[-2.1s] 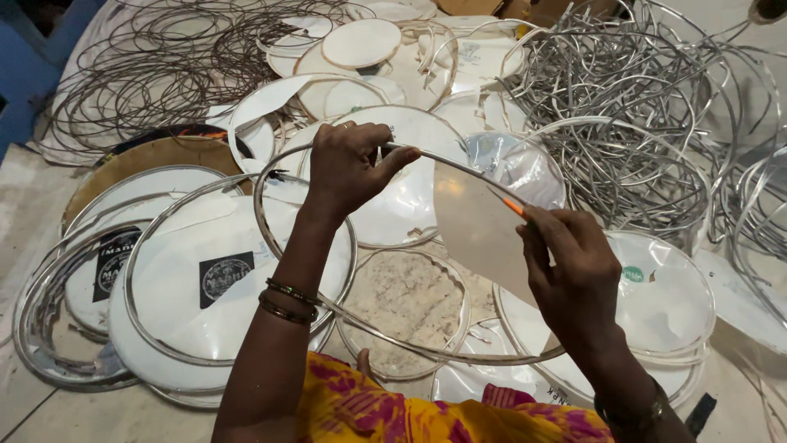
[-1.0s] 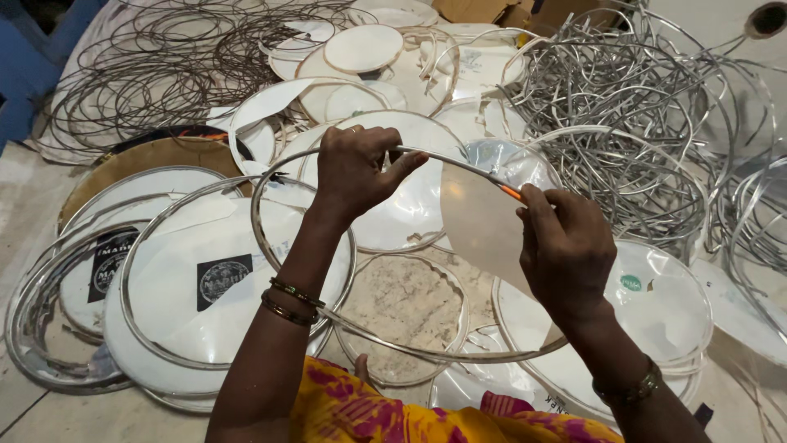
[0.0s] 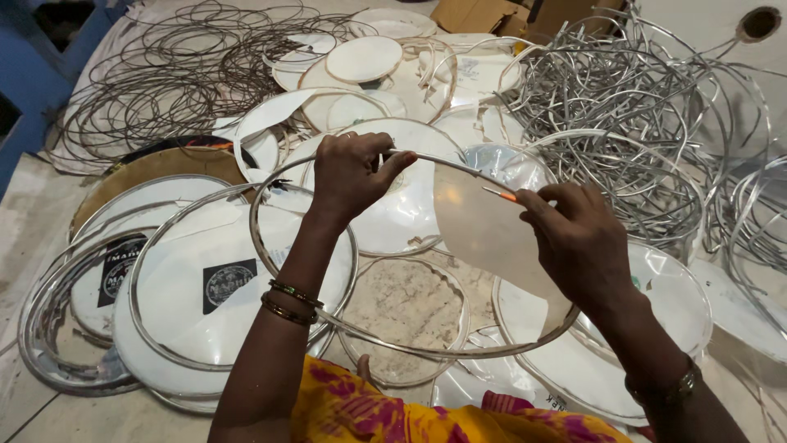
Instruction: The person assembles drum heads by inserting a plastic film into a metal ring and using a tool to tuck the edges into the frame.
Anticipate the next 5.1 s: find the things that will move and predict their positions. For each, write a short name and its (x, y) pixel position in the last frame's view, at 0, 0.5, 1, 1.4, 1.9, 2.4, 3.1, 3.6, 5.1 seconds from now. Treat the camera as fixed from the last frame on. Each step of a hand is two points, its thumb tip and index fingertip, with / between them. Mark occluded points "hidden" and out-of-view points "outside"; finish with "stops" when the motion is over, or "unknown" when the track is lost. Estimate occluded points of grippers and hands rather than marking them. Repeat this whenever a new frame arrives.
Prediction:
metal drum ring with translucent film remnant: (418, 253) (419, 254) (421, 254) (423, 262) (426, 272) (431, 279) (434, 277) (433, 275) (412, 260)
orange and green screwdriver: (513, 198) (511, 195) (512, 196) (511, 196) (515, 220) (545, 186) (517, 227) (517, 223) (496, 190)
left hand: (416, 157)/(386, 167) (418, 158)/(386, 168) (420, 158)/(387, 169) (416, 166)/(384, 174) (410, 177)/(381, 182) (411, 183)/(381, 185) (416, 179)/(386, 182) (415, 179)/(388, 180) (402, 165)/(376, 175)
right hand: (525, 218)/(520, 195) (520, 214)/(516, 190) (520, 213)/(517, 191) (525, 212)/(520, 194) (529, 233)/(517, 218) (559, 209)/(545, 192) (530, 249)/(529, 225) (532, 241)/(526, 221) (500, 197)/(508, 190)

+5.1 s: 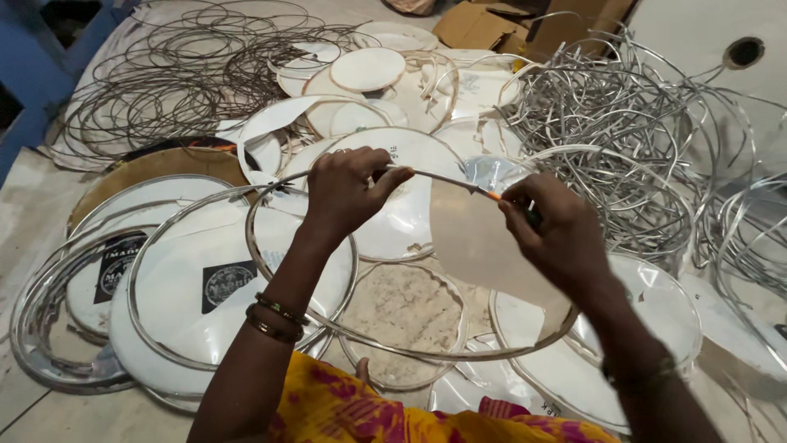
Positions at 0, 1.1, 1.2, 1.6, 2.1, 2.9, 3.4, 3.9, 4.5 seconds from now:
metal drum ring with translucent film remnant: (416, 263) (399, 267) (403, 271) (407, 272) (409, 266) (405, 264) (409, 265) (413, 266) (416, 270)
orange and green screwdriver: (499, 198) (494, 207) (500, 207) (502, 218) (482, 211) stops
left hand: (409, 171)/(382, 180) (423, 194)/(404, 183) (434, 193)/(413, 190) (409, 183)/(399, 189) (406, 177)/(397, 188) (408, 176)/(398, 187) (408, 177)/(396, 190) (410, 180)/(399, 190) (411, 186)/(399, 196)
right hand: (503, 205)/(510, 198) (495, 220)/(499, 208) (503, 226)/(504, 208) (508, 239)/(506, 214) (488, 228)/(485, 205) (481, 225)/(482, 205) (489, 224)/(489, 206) stops

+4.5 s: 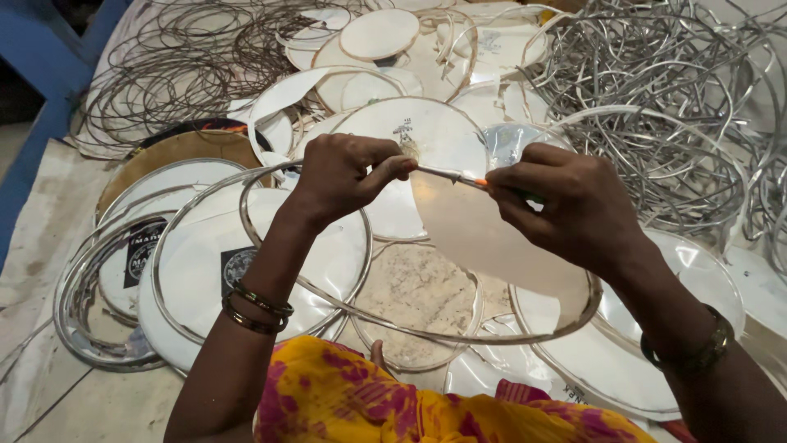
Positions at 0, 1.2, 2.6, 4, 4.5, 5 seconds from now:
metal drum ring with translucent film remnant: (421, 251) (424, 243) (406, 220) (424, 245) stops
orange and green screwdriver: (487, 185) (490, 162) (471, 148) (563, 182) (498, 174) (483, 168)
left hand: (413, 161)/(402, 172) (425, 142)/(408, 160) (429, 117)/(410, 134) (441, 152)/(400, 161) (420, 153)/(383, 163) (424, 158)/(388, 167)
right hand: (497, 195)/(493, 183) (496, 174)/(496, 160) (465, 151)/(474, 148) (585, 201)/(573, 183) (515, 194)/(511, 174) (501, 184)/(496, 167)

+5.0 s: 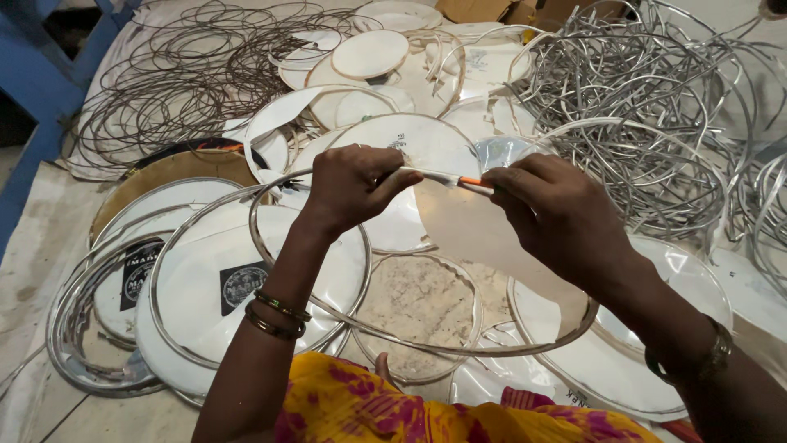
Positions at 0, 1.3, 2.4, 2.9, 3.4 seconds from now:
metal drum ring with translucent film remnant: (424, 261) (443, 289) (431, 275) (430, 215) (479, 209)
orange and green screwdriver: (478, 183) (480, 216) (510, 195) (437, 152) (570, 129)
left hand: (420, 174)/(384, 184) (444, 224)/(398, 210) (446, 201)/(407, 193) (394, 189)/(379, 197) (448, 298)/(452, 288)
right hand: (497, 198)/(490, 182) (489, 216)/(499, 235) (521, 201)/(515, 199) (435, 147)/(456, 129) (550, 141)/(576, 139)

